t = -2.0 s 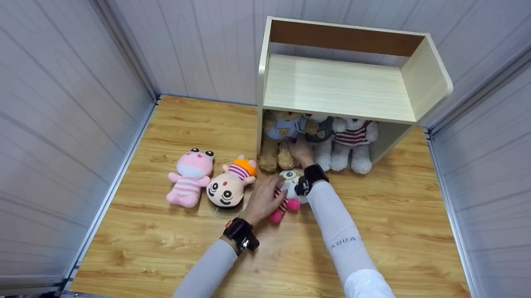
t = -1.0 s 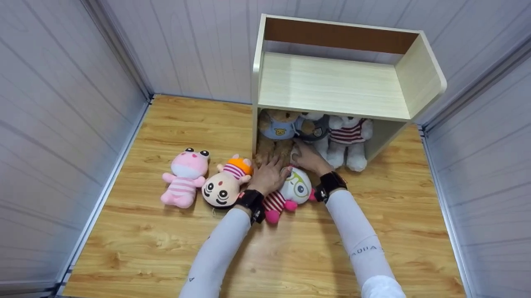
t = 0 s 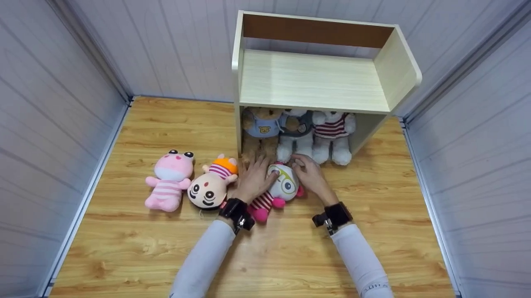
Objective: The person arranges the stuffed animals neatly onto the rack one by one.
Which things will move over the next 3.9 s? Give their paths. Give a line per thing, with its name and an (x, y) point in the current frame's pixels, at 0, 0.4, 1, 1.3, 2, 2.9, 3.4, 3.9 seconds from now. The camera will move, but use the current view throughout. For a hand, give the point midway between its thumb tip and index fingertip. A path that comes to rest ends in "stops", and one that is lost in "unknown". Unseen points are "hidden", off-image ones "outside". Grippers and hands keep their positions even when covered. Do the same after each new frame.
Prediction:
panda plush with yellow glasses: (275, 190) (275, 190) (273, 188) (273, 189) (277, 188) (281, 176) (285, 175) (290, 173)
left hand: (271, 161) (263, 165) (262, 183) (262, 187) (265, 189) (268, 180) stops
right hand: (289, 158) (293, 163) (302, 166) (302, 167) (306, 163) (304, 162) (302, 161) (307, 156)

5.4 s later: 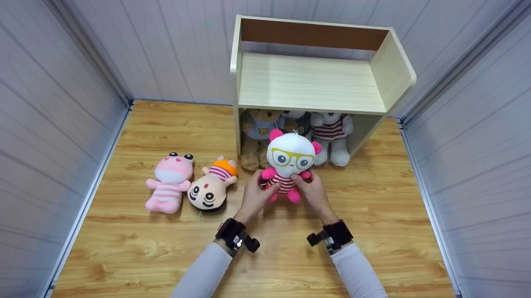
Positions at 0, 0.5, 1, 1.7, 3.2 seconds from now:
panda plush with yellow glasses: (288, 164) (290, 163) (311, 147) (352, 96) (362, 49)
left hand: (274, 178) (276, 177) (266, 173) (255, 172) (249, 177)
right hand: (291, 168) (293, 170) (314, 154) (360, 100) (367, 59)

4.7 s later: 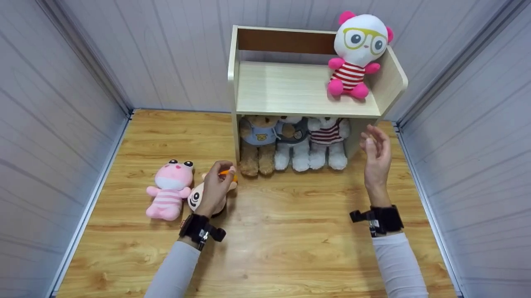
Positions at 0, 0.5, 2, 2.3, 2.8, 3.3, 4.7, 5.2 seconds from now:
cartoon boy doll with orange shorts: (212, 191) (215, 191) (224, 194) (229, 193) (246, 189) (267, 184) (281, 166) (294, 162)

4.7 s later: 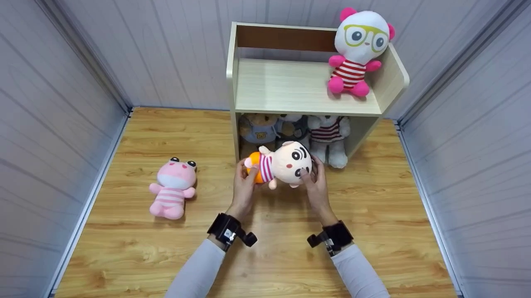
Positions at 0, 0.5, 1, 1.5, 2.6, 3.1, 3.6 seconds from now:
cartoon boy doll with orange shorts: (280, 165) (294, 161) (292, 165) (288, 164) (285, 158) (301, 138) (309, 101)
left hand: (252, 161) (264, 169) (273, 166) (274, 167) (267, 163) (246, 169) (237, 172)
right hand: (305, 160) (312, 147) (303, 139) (301, 139) (290, 165) (305, 145) (313, 113)

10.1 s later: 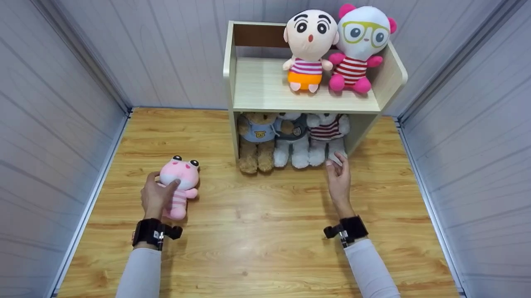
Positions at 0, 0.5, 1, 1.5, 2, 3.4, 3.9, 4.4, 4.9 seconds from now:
pink frog plush: (177, 186) (183, 175) (210, 176) (243, 179) (259, 180) (273, 161) (269, 137) (268, 90) (265, 57)
left hand: (166, 174) (170, 164) (199, 167) (231, 170) (247, 172) (259, 172) (257, 151) (256, 111) (251, 79)
right hand: (330, 156) (328, 156) (316, 159) (295, 163) (280, 167) (286, 157) (287, 161) (302, 164) (304, 165)

